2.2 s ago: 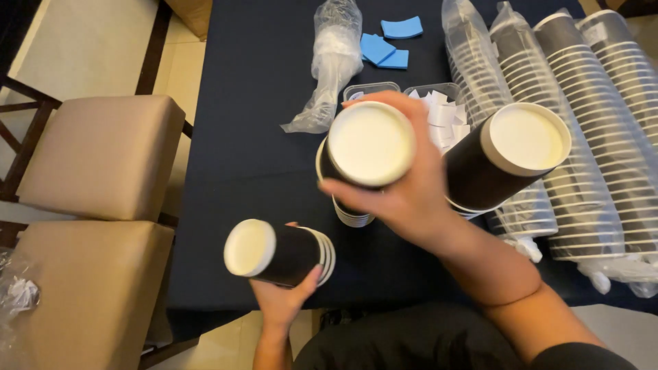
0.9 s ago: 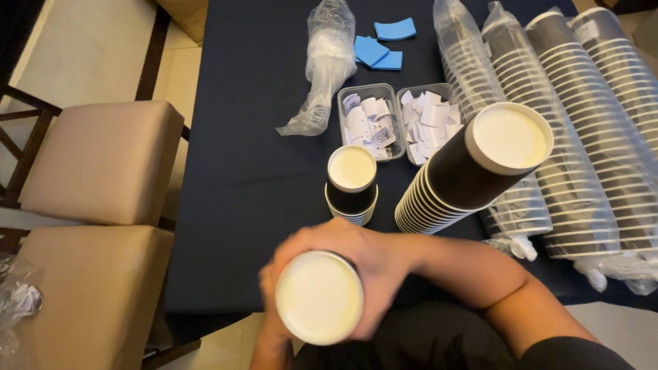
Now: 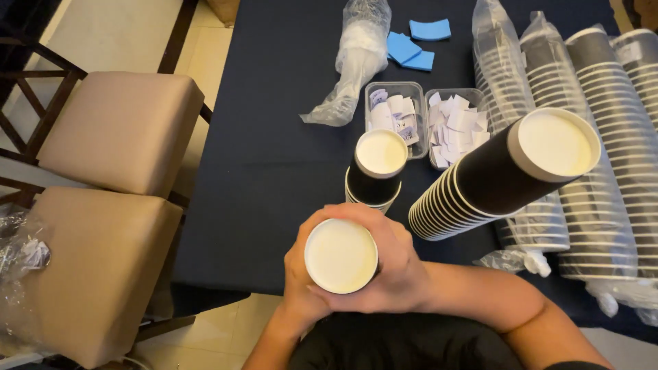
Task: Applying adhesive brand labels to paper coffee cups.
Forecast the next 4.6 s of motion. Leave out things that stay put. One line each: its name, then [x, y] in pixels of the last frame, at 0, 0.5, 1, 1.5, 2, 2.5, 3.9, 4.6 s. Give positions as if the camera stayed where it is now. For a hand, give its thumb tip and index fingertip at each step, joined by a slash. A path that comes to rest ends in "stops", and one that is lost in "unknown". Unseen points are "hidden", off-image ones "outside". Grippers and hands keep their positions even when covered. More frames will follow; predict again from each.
shorter stack of black paper cups: [373, 183] [373, 183] [373, 183] [373, 183] [373, 183] [373, 183] [371, 184] [321, 171]
taller stack of black paper cups: [488, 182] [488, 182] [488, 182] [488, 182] [488, 182] [488, 182] [452, 166] [387, 158]
black paper cup: [307, 238] [312, 240] [318, 242] [241, 175] [385, 116] [397, 125] [373, 164] [314, 152]
black paper cup: [341, 256] [336, 258] [378, 212] [394, 149] hidden hidden hidden hidden
left hand: [360, 267]/[325, 215] [346, 248]/[303, 216] [354, 254]/[318, 216] [330, 185]/[265, 124] [424, 164]/[351, 90] [429, 170]/[368, 102] [391, 217]/[350, 177] [356, 197]/[309, 183]
right hand: [319, 300]/[334, 210] [327, 304]/[306, 230] [350, 268]/[358, 169] [450, 266]/[527, 237] [568, 236]/[618, 240] [575, 229]/[613, 226] [405, 219]/[428, 185] [380, 218]/[399, 175]

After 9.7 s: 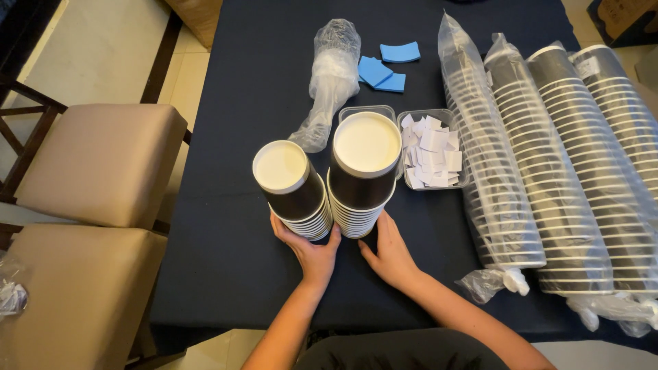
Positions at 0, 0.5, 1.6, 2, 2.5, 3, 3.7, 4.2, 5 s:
shorter stack of black paper cups: [298, 200] [298, 200] [298, 200] [290, 201] [268, 194] [273, 168] stops
taller stack of black paper cups: [362, 182] [362, 182] [362, 182] [351, 190] [324, 208] [294, 219] [221, 213] [209, 190] [209, 190]
black paper cup: [289, 181] [289, 181] [289, 181] [279, 182] [260, 174] [260, 151] stops
left hand: [341, 221]/[272, 210] [342, 223]/[272, 211] [359, 234]/[274, 218] [359, 238]/[273, 221] [361, 238]/[271, 221] [340, 241]/[275, 225] [287, 233]/[226, 240] [310, 270]/[297, 264] [379, 160]/[377, 154]
right hand: [359, 243]/[374, 197] [359, 242]/[374, 196] [360, 245]/[378, 208] [357, 251]/[371, 211] [348, 262]/[346, 219] [343, 270]/[337, 225] [345, 267]/[338, 227] [345, 264]/[340, 229] [366, 229]/[357, 222]

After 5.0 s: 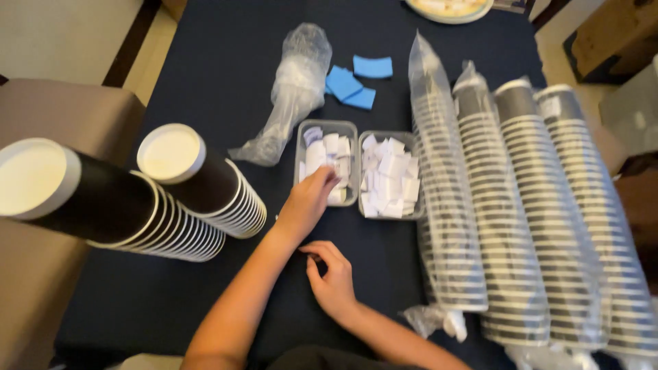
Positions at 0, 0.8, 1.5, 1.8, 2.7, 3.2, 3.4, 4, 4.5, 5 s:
white MC logo sticker: hidden [327, 208] [344, 226] [336, 231] [335, 238] [331, 219] [332, 227] [329, 235] stops
white square sticker: hidden [333, 212] [344, 227] [337, 232] [334, 245] [322, 222] [324, 227] [320, 239] stops
left hand: [334, 183]/[333, 177] [324, 207]/[326, 199] [287, 233]/[287, 215] [119, 332]/[202, 254] [325, 248]/[322, 227] [333, 228]/[332, 220] [335, 233]/[338, 227] [339, 241]/[337, 236] [345, 244]/[341, 234] [345, 247]/[342, 234]
right hand: [313, 257]/[304, 249] [349, 231]/[353, 216] [354, 221]/[350, 225] [345, 227]/[341, 236] [344, 234]/[339, 237] [340, 228]/[339, 227] [348, 227]/[349, 223] [346, 243]/[347, 239] [350, 244]/[349, 241] [351, 246]/[351, 243]

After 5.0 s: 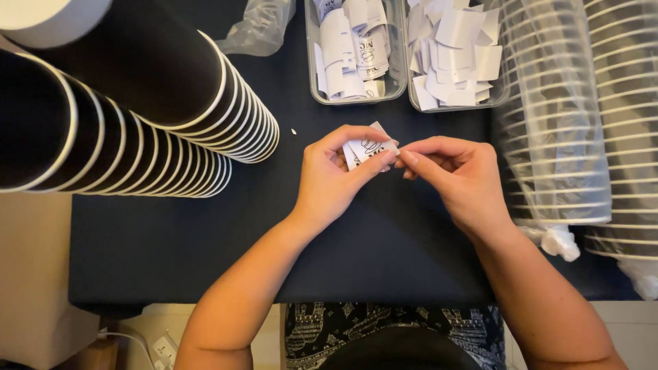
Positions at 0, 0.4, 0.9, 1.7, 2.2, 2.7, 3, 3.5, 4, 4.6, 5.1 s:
black paper cup: [132, 57] [132, 57] [132, 57] [132, 57] [132, 57] [132, 57] [132, 57] [132, 57] [132, 57] [201, 17] [404, 161]
white MC logo sticker: [374, 145] [374, 145] [374, 145] [392, 132] [407, 140] [367, 115] [377, 110] [425, 125] hidden hidden [517, 204]
white sticker backing paper: hidden hidden hidden hidden hidden [447, 95] [455, 44] stops
left hand: [396, 158]/[388, 139] [394, 157]/[389, 138] [395, 156]/[389, 138] [400, 154]/[371, 121] [398, 159]/[398, 146] [347, 128]/[350, 125] [359, 130]/[353, 121] [393, 185]/[392, 170] [273, 147]/[216, 158] [247, 131]/[148, 146] [358, 202]/[399, 173]
right hand: [403, 157]/[401, 153] [403, 156]/[402, 152] [403, 158]/[403, 154] [420, 141]/[418, 138] [403, 155]/[403, 157] [472, 106]/[467, 104] [453, 120]/[466, 88] [439, 132]/[442, 125] [90, 108]/outside [143, 42]/outside [383, 196]/[555, 231]

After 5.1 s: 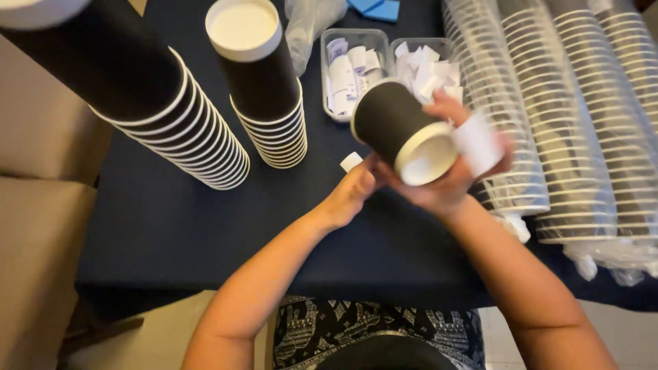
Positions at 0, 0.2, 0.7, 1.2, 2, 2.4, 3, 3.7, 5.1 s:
black paper cup: [403, 132] [382, 146] [379, 142] [382, 130] [382, 164] [386, 165] [387, 167] [388, 170] [393, 169]
white MC logo sticker: [477, 144] [429, 180] [443, 114] [439, 112] [405, 167] [401, 168] [396, 167] [389, 172] [397, 183]
left hand: [365, 176]/[394, 163] [363, 153]/[382, 139] [377, 161]/[367, 128] [373, 146]/[370, 127] [365, 147]/[369, 126] [378, 157]/[378, 132] [390, 165]/[381, 135] [366, 145]/[386, 156] [370, 155]/[379, 133]
right hand: [386, 160]/[497, 143] [375, 174]/[449, 172] [394, 165]/[448, 127] [383, 160]/[443, 125] [417, 146]/[421, 155] [409, 147]/[418, 159] [404, 149]/[415, 158] [393, 170]/[430, 169] [419, 165]/[438, 124]

